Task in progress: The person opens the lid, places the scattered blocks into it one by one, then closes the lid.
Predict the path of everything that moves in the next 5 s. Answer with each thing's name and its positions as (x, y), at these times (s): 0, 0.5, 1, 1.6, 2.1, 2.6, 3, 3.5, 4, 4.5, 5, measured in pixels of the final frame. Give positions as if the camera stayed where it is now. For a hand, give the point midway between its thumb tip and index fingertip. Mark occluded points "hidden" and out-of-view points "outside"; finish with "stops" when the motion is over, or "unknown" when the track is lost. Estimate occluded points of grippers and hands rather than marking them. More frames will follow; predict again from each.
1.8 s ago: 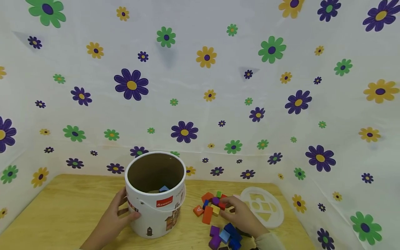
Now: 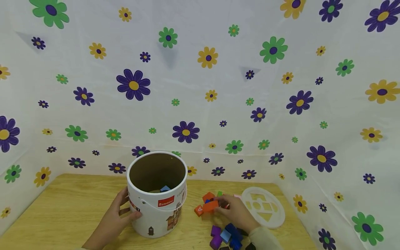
orange rectangular block: (211, 206) (209, 183) (198, 166) (174, 172) hidden hidden hidden hidden hidden hidden hidden
small yellow block: (247, 217) (247, 217) (247, 217) (247, 217) (247, 217) (247, 217) (247, 217) (244, 218) (241, 219) (241, 208) (229, 195)
right hand: (214, 202) (212, 180) (203, 165) (182, 169) (189, 176) (223, 194) (244, 212) (245, 218) (241, 218) (240, 208) (229, 194)

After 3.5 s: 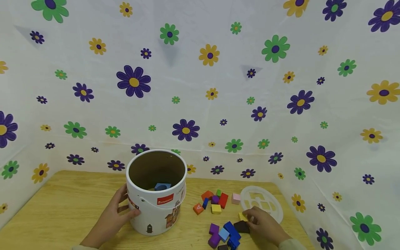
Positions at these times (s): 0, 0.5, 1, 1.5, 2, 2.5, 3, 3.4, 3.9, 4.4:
small yellow block: (243, 217) (240, 217) (239, 207) (228, 194) (207, 173) (179, 168) hidden hidden hidden hidden
right hand: (243, 217) (240, 217) (238, 206) (228, 193) (207, 173) (183, 170) (198, 177) (221, 200) (238, 225) (239, 224)

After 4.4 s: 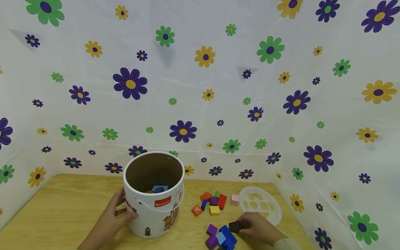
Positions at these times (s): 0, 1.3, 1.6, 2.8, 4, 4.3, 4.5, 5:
dark brown block: (236, 226) (234, 223) (227, 201) (180, 171) hidden hidden hidden hidden
right hand: (238, 226) (234, 221) (227, 200) (182, 172) (224, 214) (229, 232) (229, 234) (231, 230)

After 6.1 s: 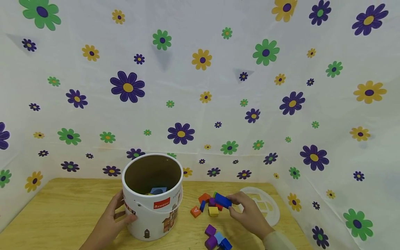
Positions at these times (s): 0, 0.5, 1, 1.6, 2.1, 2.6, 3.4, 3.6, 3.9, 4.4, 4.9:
long dark blue block: (223, 201) (204, 176) (180, 168) hidden hidden hidden hidden hidden hidden hidden hidden
dark blue ridged block: (226, 244) (226, 244) (226, 244) (226, 244) (226, 244) (226, 244) (226, 245) (226, 245) (227, 240) (226, 223) (217, 202)
right hand: (227, 200) (210, 177) (187, 169) (175, 175) (210, 185) (231, 218) (228, 240) (228, 239) (229, 234) (227, 218) (219, 200)

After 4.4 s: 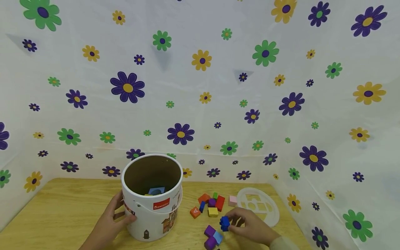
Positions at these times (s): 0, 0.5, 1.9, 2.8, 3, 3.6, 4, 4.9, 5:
dark blue ridged block: (225, 224) (216, 203) hidden hidden hidden hidden hidden hidden hidden
right hand: (226, 219) (218, 200) (184, 176) (234, 237) (236, 246) outside (233, 248) (181, 175) (177, 175)

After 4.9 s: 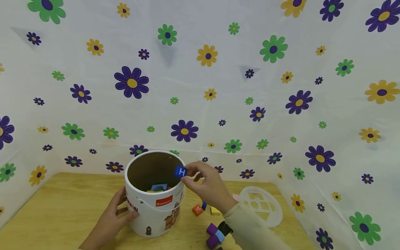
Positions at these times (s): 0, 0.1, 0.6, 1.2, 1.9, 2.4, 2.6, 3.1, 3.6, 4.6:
light blue cube: (220, 236) (220, 236) (220, 236) (220, 236) (221, 234) (222, 230) (221, 225) (222, 216) (220, 211) (208, 183)
right hand: (185, 173) (180, 173) (198, 190) (220, 229) (220, 231) (224, 228) (224, 223) (223, 214) (222, 210) (210, 182)

